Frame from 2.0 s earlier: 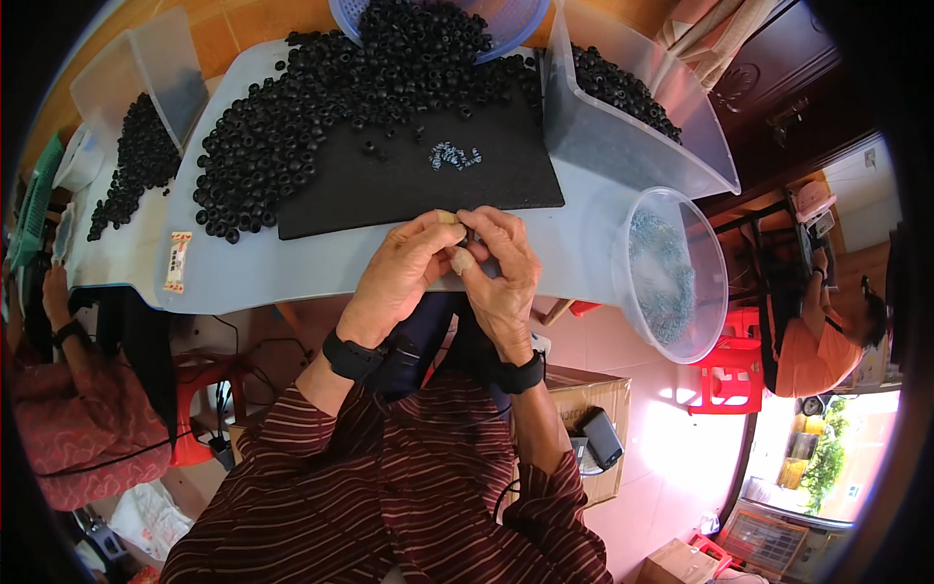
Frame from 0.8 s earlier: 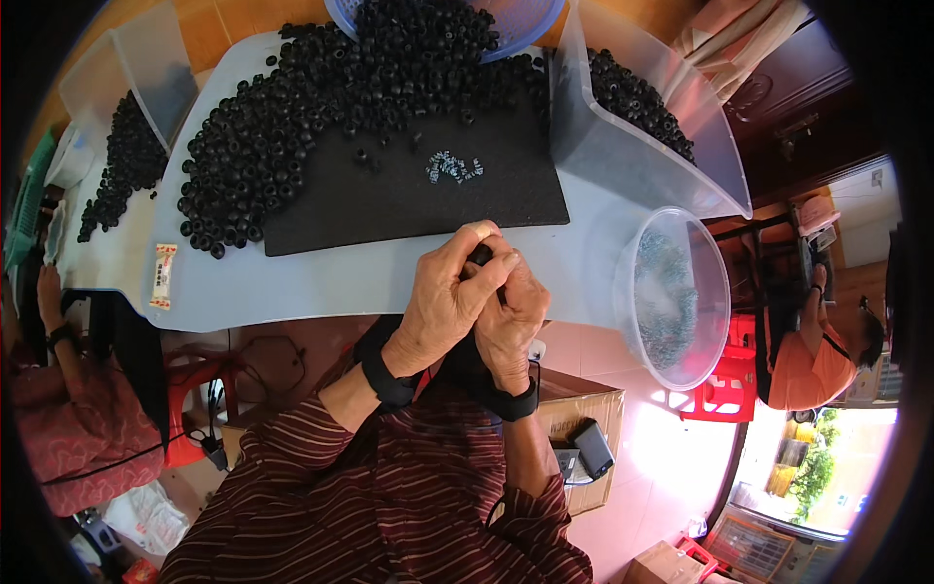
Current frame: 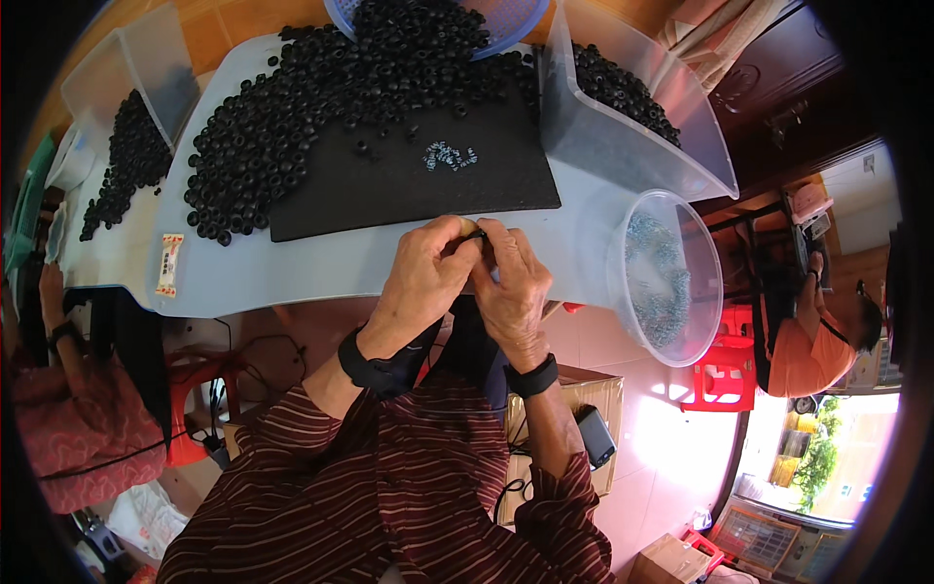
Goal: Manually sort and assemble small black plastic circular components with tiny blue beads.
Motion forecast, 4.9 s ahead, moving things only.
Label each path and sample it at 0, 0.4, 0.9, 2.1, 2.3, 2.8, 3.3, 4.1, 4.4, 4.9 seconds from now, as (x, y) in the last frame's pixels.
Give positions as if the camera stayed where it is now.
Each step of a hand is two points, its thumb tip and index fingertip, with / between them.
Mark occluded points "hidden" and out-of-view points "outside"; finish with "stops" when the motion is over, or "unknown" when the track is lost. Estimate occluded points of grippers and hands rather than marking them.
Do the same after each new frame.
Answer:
black plastic ring: (477, 237) (475, 234) (480, 232) (470, 229) (469, 232) (479, 232) (489, 232) (484, 240) (490, 234) (502, 215)
left hand: (474, 244)/(476, 240) (473, 244)/(481, 231) (470, 244)/(479, 217) (500, 224)/(500, 221) (496, 220)/(498, 221) (482, 202)/(488, 206) (480, 221)/(493, 230) (477, 223)/(469, 250) (482, 217)/(465, 245) (461, 233)/(461, 249)
right hand: (481, 251)/(486, 222) (482, 242)/(478, 223) (495, 227)/(469, 231) (479, 231)/(459, 233) (481, 236)/(462, 238) (476, 231)/(457, 221) (472, 247)/(487, 217) (473, 258)/(481, 224) (479, 250)/(487, 220) (500, 227)/(500, 206)

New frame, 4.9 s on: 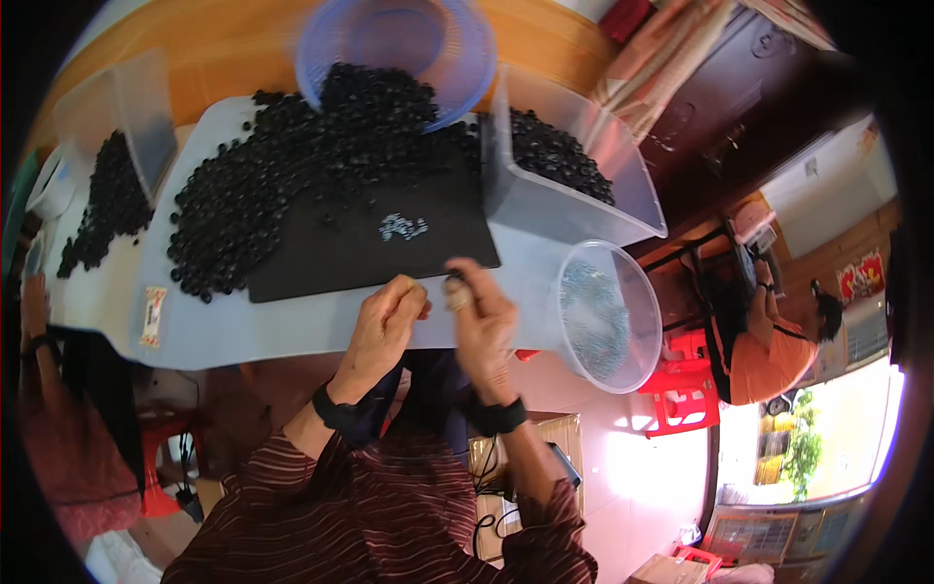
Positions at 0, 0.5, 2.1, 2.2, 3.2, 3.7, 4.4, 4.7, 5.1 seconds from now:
small black plastic insert: hidden hidden (369, 234) (369, 234) (369, 234) (369, 234) (369, 234) (369, 234) (399, 237)
tiny blue bead: hidden hidden hidden hidden (427, 236) (409, 277) hidden hidden hidden
left hand: (419, 293)/(420, 307) (381, 278)/(395, 293) (399, 290)/(405, 279) (400, 290)/(405, 279) (401, 290)/(407, 279) (397, 284)/(402, 275) (401, 288)/(409, 277) (407, 299)/(413, 291) (402, 294)/(409, 285)
right hand: (452, 286)/(452, 268) (463, 180)/(451, 175) (436, 214)/(433, 205) (434, 215)/(431, 205) (440, 236)/(438, 227) (418, 273)/(415, 261) (412, 268)/(404, 263) (389, 233)/(384, 225) (406, 244)/(396, 232)

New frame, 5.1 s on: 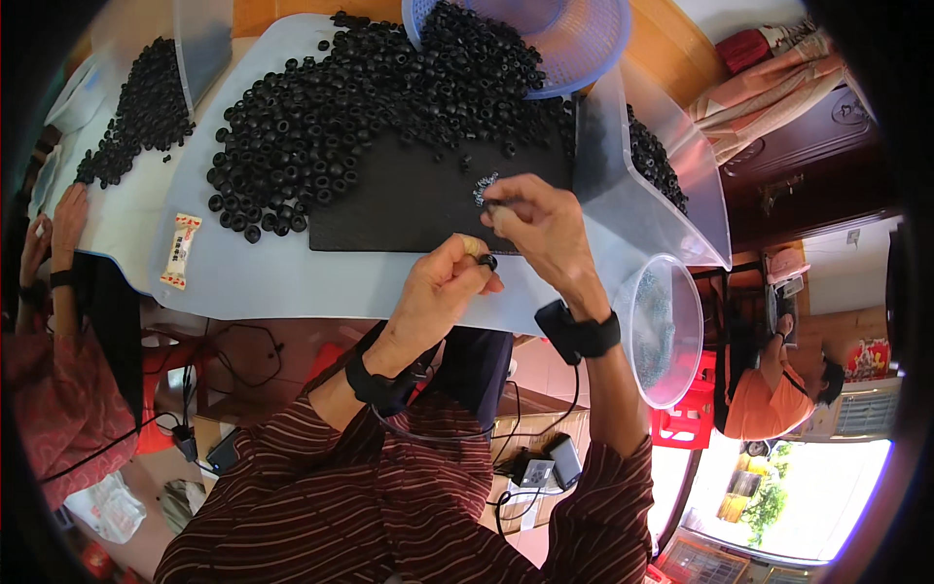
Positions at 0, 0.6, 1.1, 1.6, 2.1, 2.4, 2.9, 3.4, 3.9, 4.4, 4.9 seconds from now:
small black plastic insert: (492, 207) (502, 256) (495, 260) hidden hidden hidden hidden hidden hidden hidden hidden
right hand: (497, 216)/(488, 200) (510, 255)/(501, 241) (504, 263)/(498, 249) (500, 271)/(495, 241) (500, 268)/(495, 246) (504, 264)/(497, 245) (499, 275)/(497, 246) (484, 278)/(498, 245) (493, 279)/(508, 253) (497, 275)/(509, 247) (486, 286)/(496, 262)

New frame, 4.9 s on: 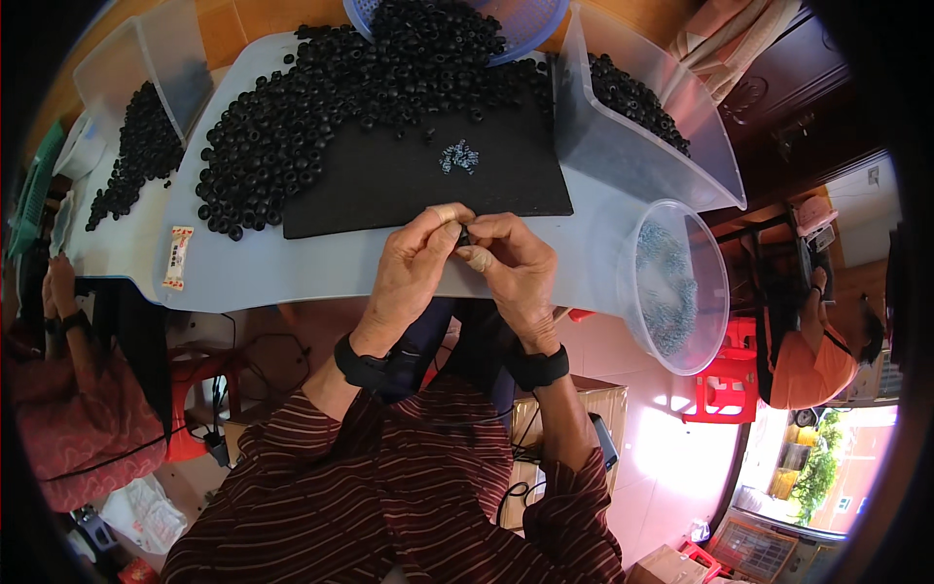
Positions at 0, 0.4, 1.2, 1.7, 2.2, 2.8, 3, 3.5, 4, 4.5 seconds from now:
black plastic ring: (463, 237) (464, 240) (489, 237) (496, 237) (506, 223) (487, 228) (493, 230) (498, 223) hidden hidden
left hand: (457, 225)/(466, 213) (459, 226)/(451, 192) (520, 245)/(507, 216) (527, 241)/(518, 221) (489, 219)/(494, 218) (476, 220)/(479, 244) (482, 217)/(480, 244) (480, 221)/(488, 238) (446, 214)/(458, 215) (445, 222)/(452, 221)
right hand: (464, 254)/(470, 227) (460, 258)/(455, 217) (497, 250)/(482, 226) (497, 250)/(488, 226) (489, 239)/(497, 212) (474, 245)/(486, 210) (479, 241)/(488, 211) (490, 235)/(491, 213) (638, 126)/(638, 105) (503, 112)/(504, 102)

